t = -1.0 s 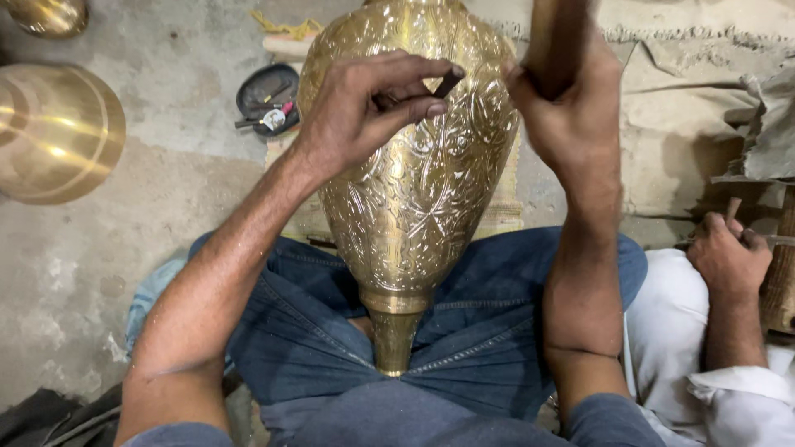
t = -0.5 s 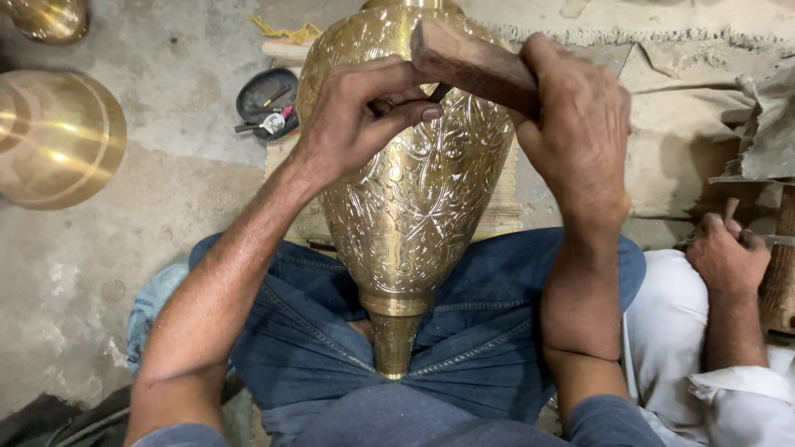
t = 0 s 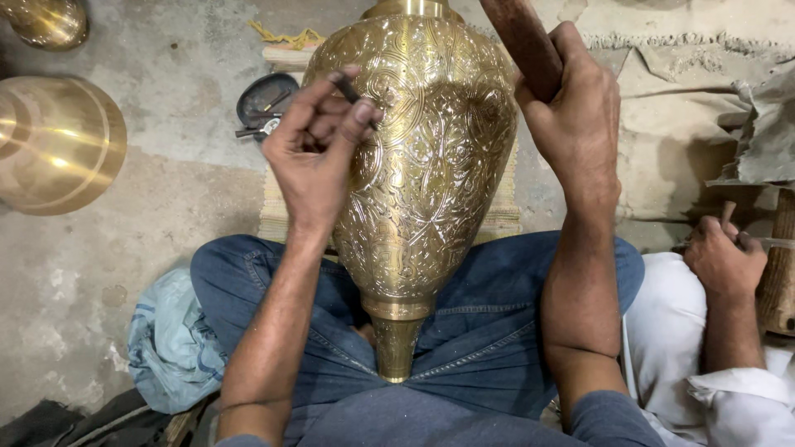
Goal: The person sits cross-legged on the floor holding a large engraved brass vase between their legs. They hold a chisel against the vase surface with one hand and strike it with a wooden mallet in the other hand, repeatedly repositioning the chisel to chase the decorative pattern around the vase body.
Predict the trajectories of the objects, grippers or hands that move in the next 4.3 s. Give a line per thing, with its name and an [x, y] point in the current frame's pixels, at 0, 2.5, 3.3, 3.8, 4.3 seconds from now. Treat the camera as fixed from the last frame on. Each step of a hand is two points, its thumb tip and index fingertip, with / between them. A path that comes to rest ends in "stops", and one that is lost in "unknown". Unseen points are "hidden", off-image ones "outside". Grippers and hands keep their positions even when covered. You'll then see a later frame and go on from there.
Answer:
small dark metal chisel: [352, 94] [407, 70] [409, 66] [421, 57] [445, 55]
wooden mallet stick: [528, 47] hidden hidden [496, 17] [570, 55]
left hand: [360, 104]/[345, 73] [416, 85]/[399, 54] [417, 88]/[401, 57] [424, 76]/[413, 41] [441, 83]/[443, 43]

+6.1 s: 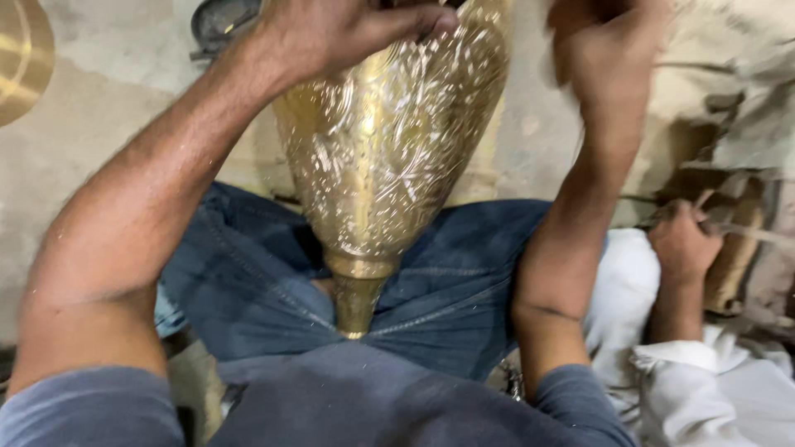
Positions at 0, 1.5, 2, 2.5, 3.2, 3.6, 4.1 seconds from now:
small dark metal chisel: hidden [450, 8] [456, 6] outside [266, 101] [285, 85] [247, 78]
wooden mallet stick: [584, 19] outside outside [552, 1] [560, 11] [574, 15] [586, 10]
right hand: outside [527, 2]/outside [535, 20]/[556, 5] [543, 16]/[564, 6] [546, 25]/[567, 11] [533, 23]/[558, 8] outside

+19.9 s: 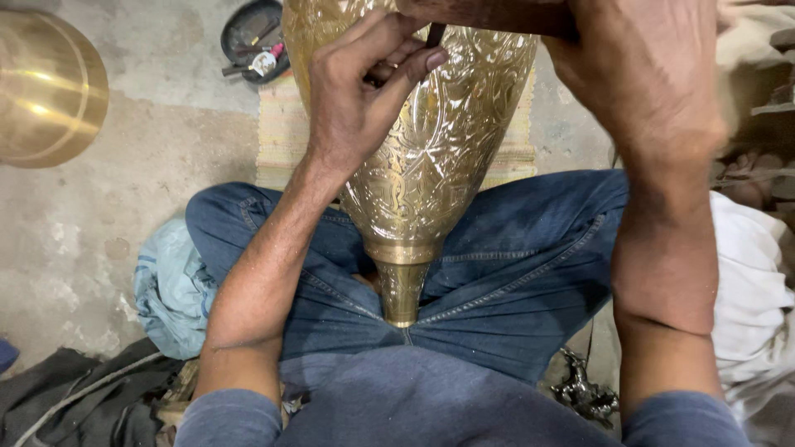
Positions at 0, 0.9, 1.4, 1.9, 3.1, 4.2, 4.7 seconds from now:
wooden mallet stick: [509, 15] [512, 5] outside outside outside [554, 3] outside
left hand: [436, 59]/[431, 16] [436, 66]/[435, 21] [436, 72]/[433, 29] [438, 74]/[434, 39] [443, 71]/[441, 24] [444, 67]/[441, 20] [440, 67]/[439, 16]
right hand: [565, 0]/[576, 10] [525, 14]/outside outside [541, 11]/outside [542, 5]/[550, 8] [534, 18]/outside outside/[552, 23]

